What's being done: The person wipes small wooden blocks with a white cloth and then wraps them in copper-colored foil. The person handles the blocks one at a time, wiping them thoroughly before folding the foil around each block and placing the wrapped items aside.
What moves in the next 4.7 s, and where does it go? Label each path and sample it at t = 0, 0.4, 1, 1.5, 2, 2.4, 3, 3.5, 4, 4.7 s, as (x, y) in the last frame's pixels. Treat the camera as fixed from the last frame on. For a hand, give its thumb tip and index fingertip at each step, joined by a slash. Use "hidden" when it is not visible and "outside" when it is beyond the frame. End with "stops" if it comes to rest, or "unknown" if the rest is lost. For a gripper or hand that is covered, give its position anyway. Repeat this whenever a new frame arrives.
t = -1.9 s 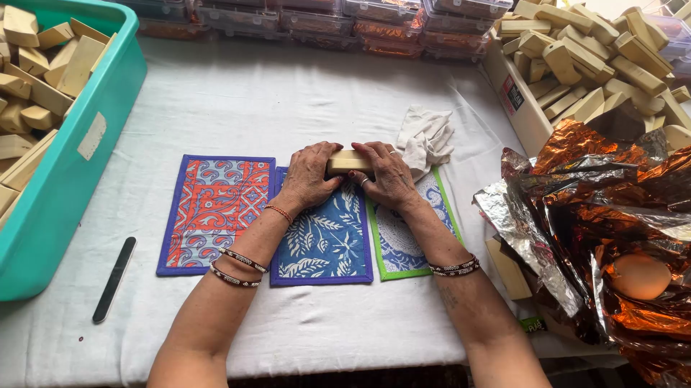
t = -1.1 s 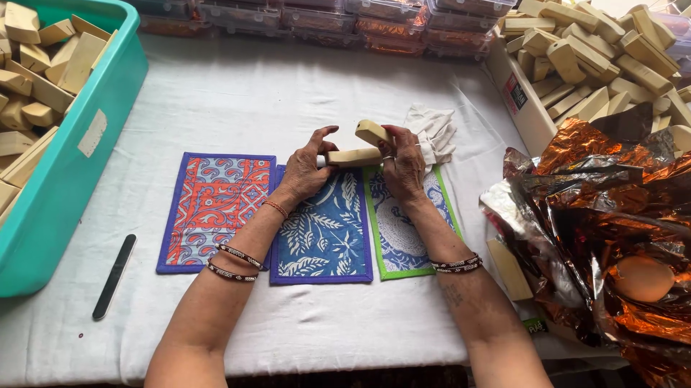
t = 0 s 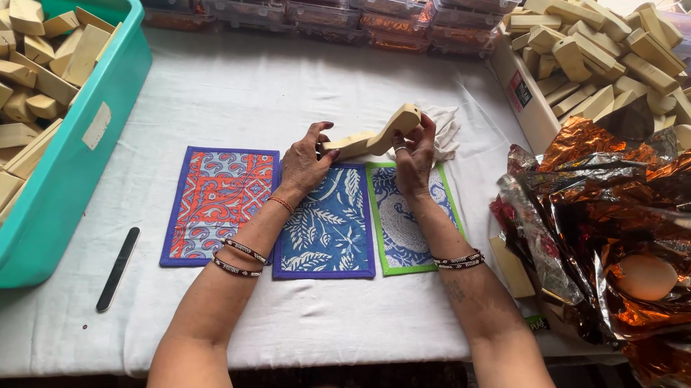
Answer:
pair of pale wooden blocks: (369, 141) (361, 144) (352, 145) (355, 150) (356, 157) (347, 161) (355, 157) (360, 156) (355, 159) (349, 162)
white cloth: (442, 131) (442, 131) (442, 131) (442, 131) (384, 126) (349, 135) (319, 135) (380, 124) (349, 133) (337, 133)
left hand: (338, 152)/(330, 125) (332, 148)/(334, 126) (346, 162)/(345, 125) (344, 169)/(338, 130) (353, 177)/(336, 150) (351, 179)/(335, 153) stops
right hand: (395, 136)/(413, 112) (369, 150)/(385, 125) (363, 161)/(367, 126) (381, 136)/(397, 107) (387, 137)/(396, 117) (365, 145)/(369, 135) (337, 168)/(336, 143) (394, 133)/(398, 112) (375, 138)/(378, 133) (358, 151)/(359, 140)

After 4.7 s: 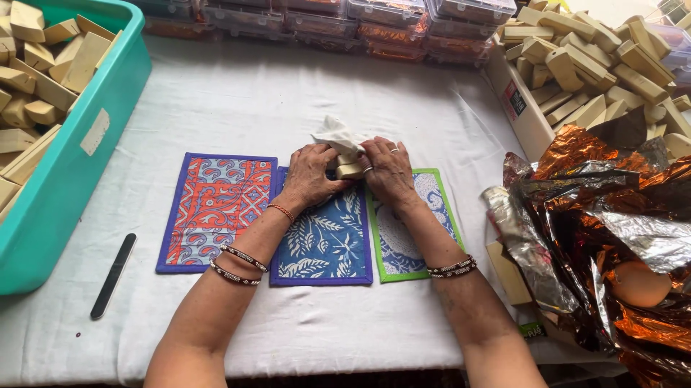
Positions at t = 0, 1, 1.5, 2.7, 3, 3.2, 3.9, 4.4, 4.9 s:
pair of pale wooden blocks: (350, 167) (353, 164) (358, 162) (345, 166) (355, 159) (357, 157) (345, 162) (352, 159) (359, 156)
white cloth: (340, 138) (347, 137) (375, 102) (340, 137) (355, 131) (361, 128) (350, 144) (343, 138) (380, 132)
left hand: (348, 186)/(338, 156) (352, 182)/(336, 155) (352, 182)/(337, 157) (348, 166)/(332, 169) (345, 158)/(344, 145) (345, 157)/(344, 149) outside/(547, 366) (364, 179)/(358, 144) (331, 172)/(347, 147)
right hand: (359, 156)/(360, 145) (369, 150)/(369, 141) (379, 144)/(381, 128) (362, 149)/(363, 146) (379, 140)/(378, 142) (383, 138)/(381, 136) (365, 153)/(363, 139) (364, 156)/(363, 142) (402, 132)/(402, 128)

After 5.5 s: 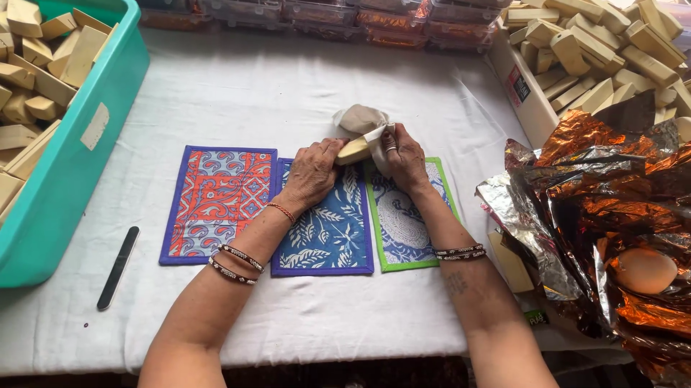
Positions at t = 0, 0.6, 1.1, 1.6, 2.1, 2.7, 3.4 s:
white cloth: (365, 123) (355, 130) (354, 136) (367, 127) (343, 136) (326, 135) (417, 117)
left hand: (333, 166)/(342, 141) (332, 165)/(351, 143) (342, 167)/(338, 146) (348, 173)/(337, 142) (348, 178)/(335, 146) (340, 173)/(334, 147) (354, 177)/(336, 149)
right hand: (383, 135)/(383, 131) (369, 145)/(374, 120) (366, 142)/(369, 138) (383, 130)/(384, 129) (364, 141)/(368, 133) (336, 162)/(337, 141) (402, 136)/(412, 122)

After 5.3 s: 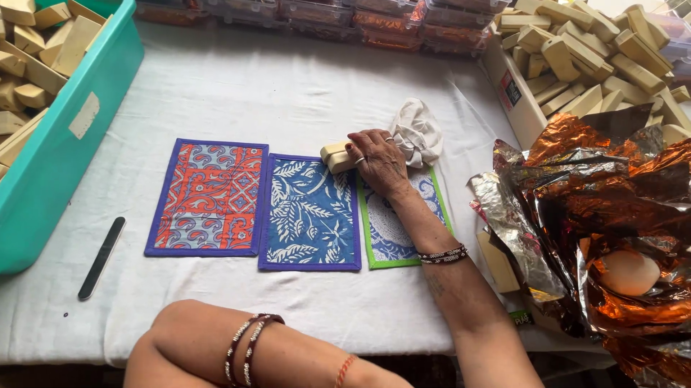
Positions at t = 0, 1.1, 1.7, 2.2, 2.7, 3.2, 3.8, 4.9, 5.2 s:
pair of pale wooden blocks: (341, 156) (366, 148) (356, 154) (344, 155) (370, 147) (354, 151) (333, 147) (348, 144) (353, 146)
white cloth: (416, 133) (416, 133) (401, 123) (339, 133) (306, 117) (399, 120) (417, 135) stops
left hand: outside (359, 159)/(349, 149) (341, 176)/(329, 144) (342, 176)/(328, 144) (334, 169)/(327, 142) (342, 173)/(328, 142) (334, 161)/(322, 131) (344, 159)/(338, 126) (340, 151)/(335, 130)
right hand: (349, 144)/(352, 136) (328, 171)/(319, 156) (400, 124)/(401, 115) (363, 134)/(365, 134) (328, 155)/(326, 132) (403, 118)/(411, 112) (348, 164)/(342, 130) (353, 141)/(358, 121) (355, 150)/(368, 123)

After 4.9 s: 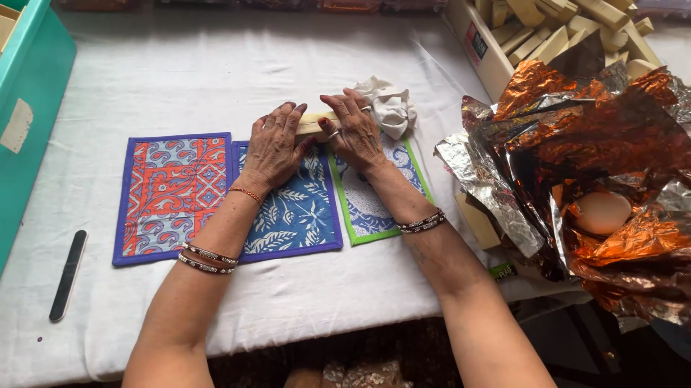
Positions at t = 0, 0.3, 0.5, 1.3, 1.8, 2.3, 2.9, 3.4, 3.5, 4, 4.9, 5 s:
pair of pale wooden blocks: (314, 124) (320, 125) (321, 125) (319, 126) (318, 126) (316, 127) (303, 135) (297, 138) (304, 134) (310, 130) stops
copper and silver foil sheet: hidden hidden hidden (619, 123) (602, 134) (516, 87) (294, 64) (273, 82) (269, 77) (258, 67) (250, 82) (253, 84)
left hand: (313, 140)/(303, 106) (309, 132)/(300, 111) (308, 131)/(301, 111) (307, 132)/(300, 115) (307, 133)/(299, 115) (304, 135)/(296, 115) (296, 129)/(276, 100) (279, 118)/(271, 113) (273, 116)/(265, 113) (295, 120)/(286, 90) (271, 112)/(265, 108) (273, 113)/(270, 105)
right hand: (320, 120)/(323, 98) (323, 129)/(333, 98) (337, 156)/(351, 120) (633, 138)/(666, 86) (655, 120)/(652, 112) (534, 99)/(529, 76) (326, 121)/(321, 117) (314, 142)/(308, 126) (319, 140)/(321, 119) (324, 149)/(319, 118) (321, 144)/(337, 88) (325, 147)/(328, 100)

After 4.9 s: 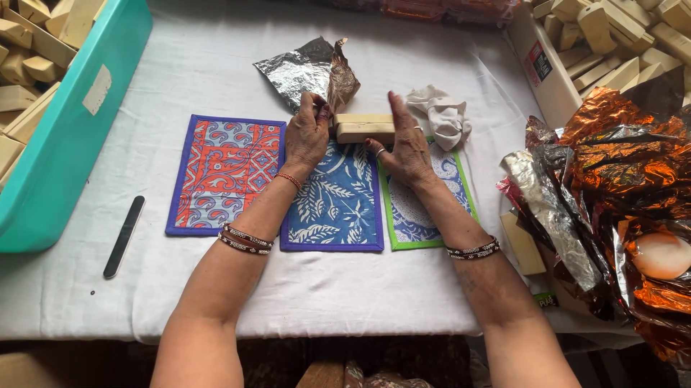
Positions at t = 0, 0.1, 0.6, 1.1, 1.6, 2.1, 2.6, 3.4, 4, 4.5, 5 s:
pair of pale wooden blocks: (364, 128) (363, 129) (429, 83) (369, 108) (365, 128) (367, 130) (370, 133) (377, 126) (369, 132) hidden hidden
copper and silver foil sheet: (310, 74) (312, 76) (339, 85) (363, 76) (357, 84) (357, 84) (357, 84) (358, 88) (362, 102) (360, 105) (361, 112)
left hand: (327, 106)/(321, 102) (328, 107)/(326, 99) (359, 135)/(373, 127) (367, 168)/(377, 151) (340, 109)/(344, 104) (362, 147)/(360, 114) (361, 160)/(364, 131) (357, 125)/(354, 120) (350, 121)/(349, 117) (372, 145)/(371, 127) (366, 139)/(365, 126)
right hand: (369, 144)/(396, 91) (372, 148)/(384, 102) (419, 107)/(442, 89) (380, 127)/(400, 97) (380, 148)/(376, 113) (381, 129)/(375, 111) (379, 130)/(376, 112) (377, 135)/(380, 116) (384, 125)/(382, 120) (388, 124)/(385, 126) (409, 111)/(405, 105)

